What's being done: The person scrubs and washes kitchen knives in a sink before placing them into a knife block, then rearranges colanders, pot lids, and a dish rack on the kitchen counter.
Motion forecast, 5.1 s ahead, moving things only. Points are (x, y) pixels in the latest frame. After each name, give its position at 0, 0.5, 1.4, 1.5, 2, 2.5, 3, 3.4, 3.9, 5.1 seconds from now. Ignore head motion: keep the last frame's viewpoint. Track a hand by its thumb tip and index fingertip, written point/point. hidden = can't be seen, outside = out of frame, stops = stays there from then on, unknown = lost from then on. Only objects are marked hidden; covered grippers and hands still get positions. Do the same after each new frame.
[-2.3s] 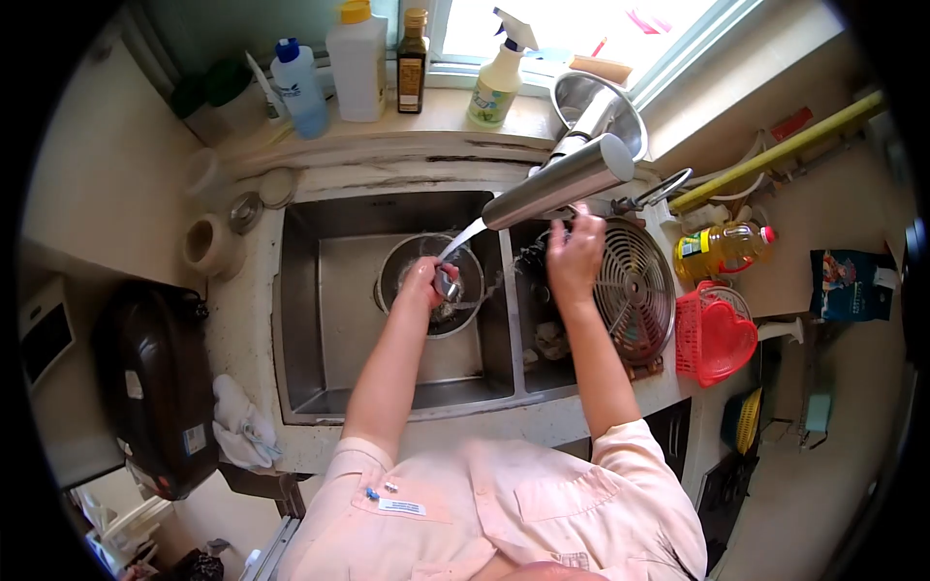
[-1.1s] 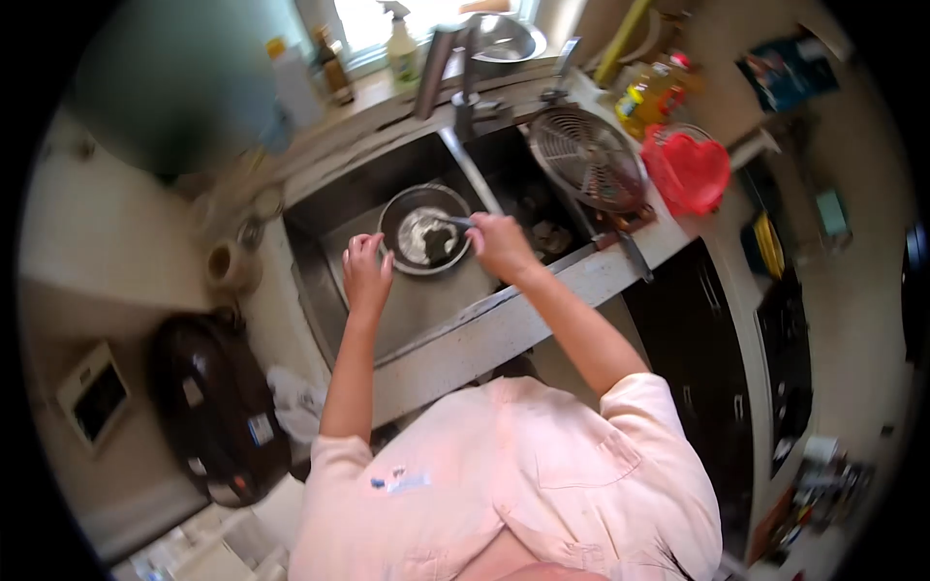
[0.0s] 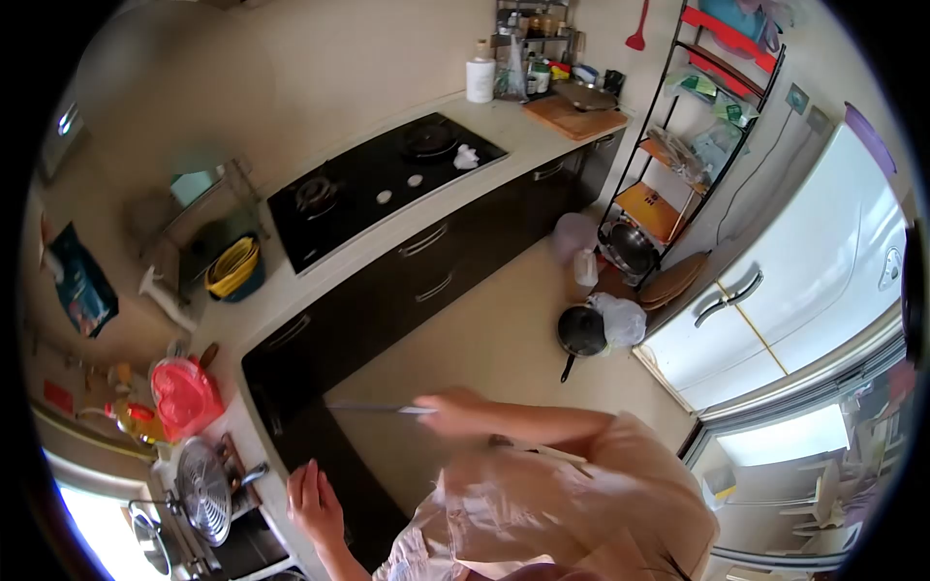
steel kitchen knife: (385, 408) (649, 299) (602, 123) (604, 110) (621, 54) (630, 48) (630, 55) (628, 55) (624, 62) (617, 73)
left hand: (318, 476)/(312, 465) (447, 284)/(448, 269) (606, 138)/(612, 133) (604, 127)/(608, 122) (585, 79)/(586, 71) (536, 105)/(534, 101) (542, 98)/(538, 95) stops
right hand: (423, 421)/(426, 416) (650, 320)/(654, 327) (616, 131)/(616, 126) (615, 110)/(614, 102) (633, 46)/(633, 46) (642, 36)/(641, 40) (641, 43)/(640, 47) (637, 43)/(636, 46) (633, 53)/(633, 56) (622, 64)/(623, 67)

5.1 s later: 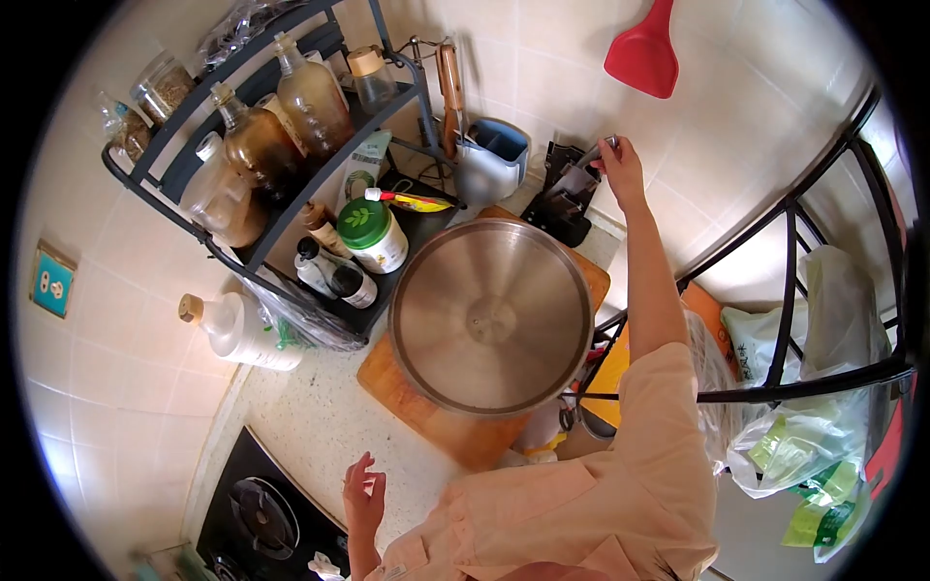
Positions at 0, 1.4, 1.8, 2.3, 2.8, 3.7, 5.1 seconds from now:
left hand: (381, 477)/(368, 456) outside outside outside outside outside outside
right hand: (599, 141)/(602, 142) outside outside outside outside outside outside

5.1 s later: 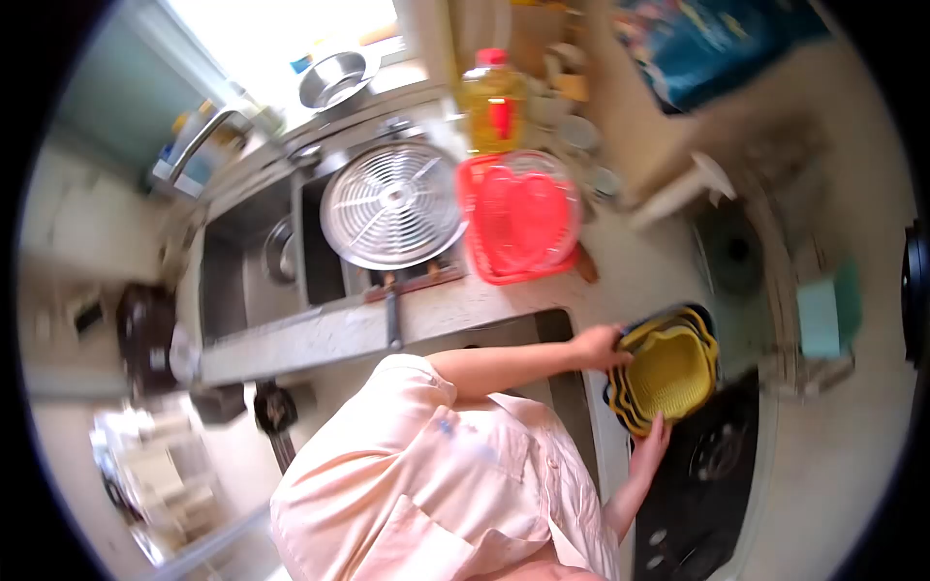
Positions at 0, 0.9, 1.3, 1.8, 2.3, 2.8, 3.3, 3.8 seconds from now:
stack of yellow and blue colanders: (664, 372) (241, 348) (218, 328) (321, 212) (404, 164) stops
glass lid with black knob: (729, 250) (729, 250) (729, 250) (729, 250) (729, 250) (729, 250) (734, 251) (754, 266)
left hand: (630, 360)/(628, 338) (219, 387)/(234, 382) (201, 362)/(211, 357) (273, 235)/(288, 236) (341, 195)/(340, 191) (355, 292)/(363, 282) (501, 325)/(506, 319) (531, 319)/(537, 312)
right hand: (662, 414)/(667, 406) (255, 346)/(263, 341) (223, 336)/(237, 319) (343, 286)/(359, 277) (457, 355)/(470, 347) (673, 353)/(674, 349) (739, 247)/(756, 244) (765, 263)/(775, 264)

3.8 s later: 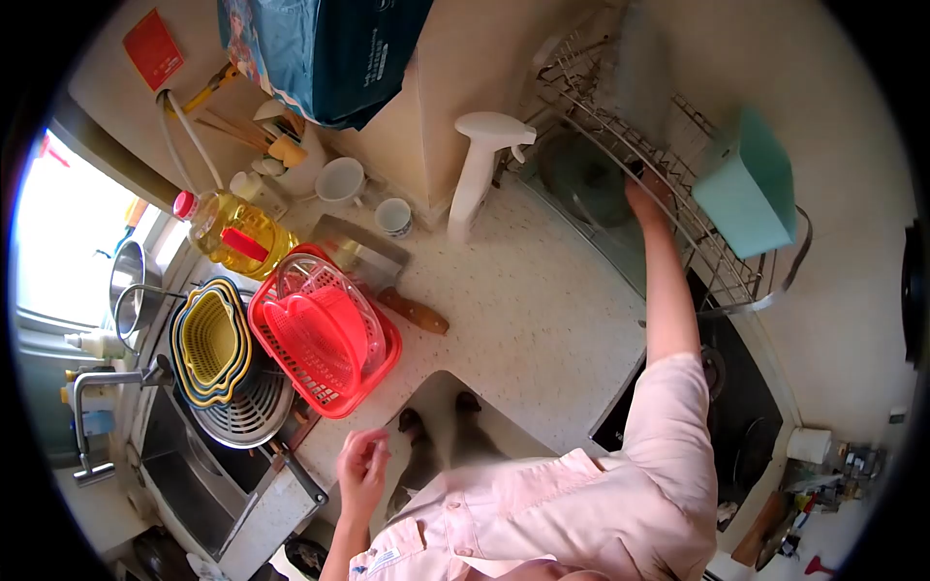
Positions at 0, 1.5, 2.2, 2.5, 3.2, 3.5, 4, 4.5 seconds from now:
glass lid with black knob: (618, 177) (541, 332) stops
glass lid with wide steel rim: (581, 177) (591, 183) (547, 323) (549, 324) (547, 324) (551, 331) (605, 444) (605, 504)
left hand: (385, 444)/(386, 432) (449, 423)/(447, 409) (487, 359)/(491, 351) (497, 352)/(499, 351) (499, 352)/(499, 346) (506, 352)/(511, 349) (553, 363)/(550, 330) (561, 350)/(569, 329)
right hand: (627, 170)/(641, 163) (595, 173)/(606, 165) (546, 326)/(557, 313) (547, 328)/(558, 312) (610, 345)/(627, 338) (603, 359)/(591, 357) (641, 481)/(632, 474) (610, 550)/(609, 542)

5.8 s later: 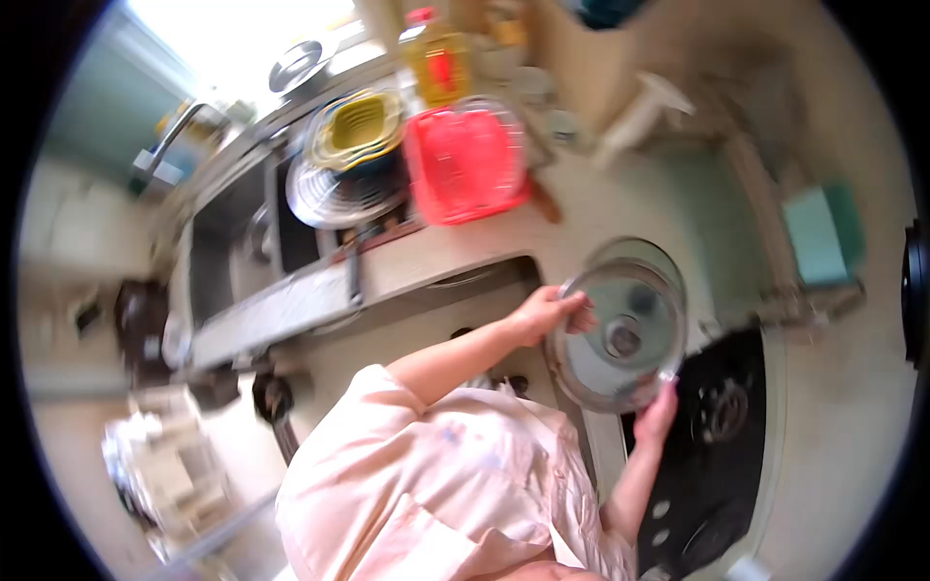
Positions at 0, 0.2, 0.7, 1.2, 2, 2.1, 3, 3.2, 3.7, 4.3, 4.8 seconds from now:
glass lid with black knob: (636, 295) (636, 295) (628, 303) (359, 285) (222, 272) (225, 278) (243, 280) (240, 278) (249, 275) stops
glass lid with wide steel rim: (618, 337) (577, 326) (296, 335) (185, 285) (211, 284) (212, 286) (251, 288) hidden hidden hidden hidden
left hand: (582, 293)/(589, 306) (528, 289)/(540, 300) (252, 347)/(265, 345) (169, 286)/(176, 287) (201, 276)/(204, 281) (204, 276)/(208, 280) (233, 295)/(240, 303) (240, 301)/(250, 303) (213, 266)/(215, 265) (567, 249)/(574, 247) (680, 204)/(678, 204)
right hand: (672, 379)/(658, 367) (674, 327)/(682, 316) (639, 291)/(654, 287) (346, 268)/(368, 254) (219, 261)/(227, 265) (224, 266)/(230, 270) (238, 283)/(246, 269) (236, 287)/(242, 278) (341, 293)/(342, 291) (649, 325)/(650, 319) (679, 372)/(678, 368)

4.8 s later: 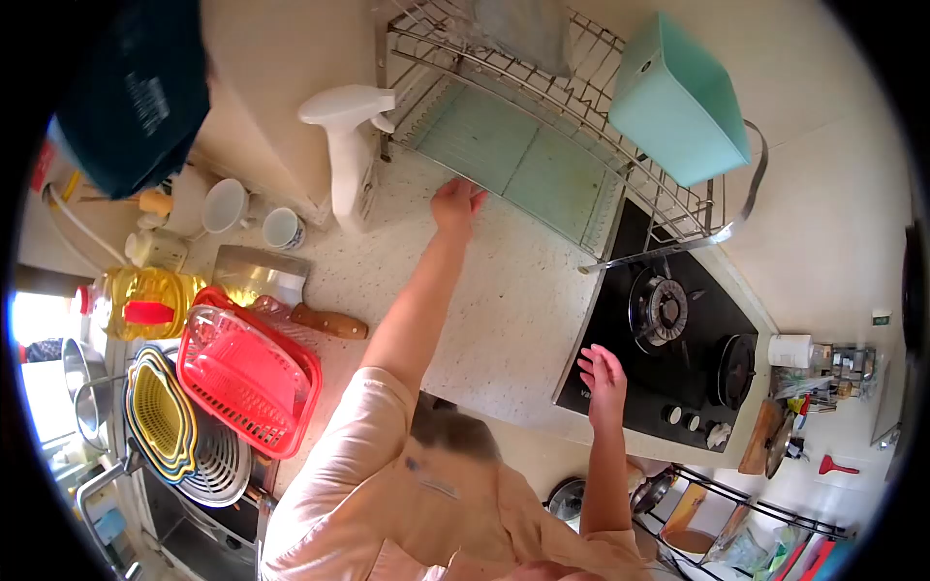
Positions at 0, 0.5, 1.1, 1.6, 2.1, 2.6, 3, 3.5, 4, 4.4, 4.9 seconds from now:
pale green drip tray: (516, 160) (514, 166) (502, 195) (500, 191) (500, 191) (500, 191) (500, 191) (500, 191) (498, 197) (480, 227) (475, 233)
white spray bottle: (349, 155) (349, 155) (349, 155) (346, 153) (330, 213) (322, 223) (322, 223) (322, 223) (322, 223) (322, 223) (301, 224)
left hand: (466, 180)/(464, 177) (461, 182)/(460, 189) (442, 211)/(444, 220) (358, 199)/(324, 187) (348, 258)/(321, 243) (390, 268)/(346, 244) (407, 142)/(371, 121) (399, 138)/(375, 128) (423, 217)/(397, 216) (361, 274)/(306, 259) (327, 212)/(295, 196)
right hand: (598, 355)/(593, 346) (588, 329)/(580, 323) (574, 296)/(578, 289) (573, 282)/(578, 273) (570, 294)/(576, 286) (621, 273)/(641, 262) (629, 253)/(625, 254) (627, 249)/(626, 247) (564, 286)/(568, 283) (556, 310)/(560, 309) (499, 305)/(498, 286)

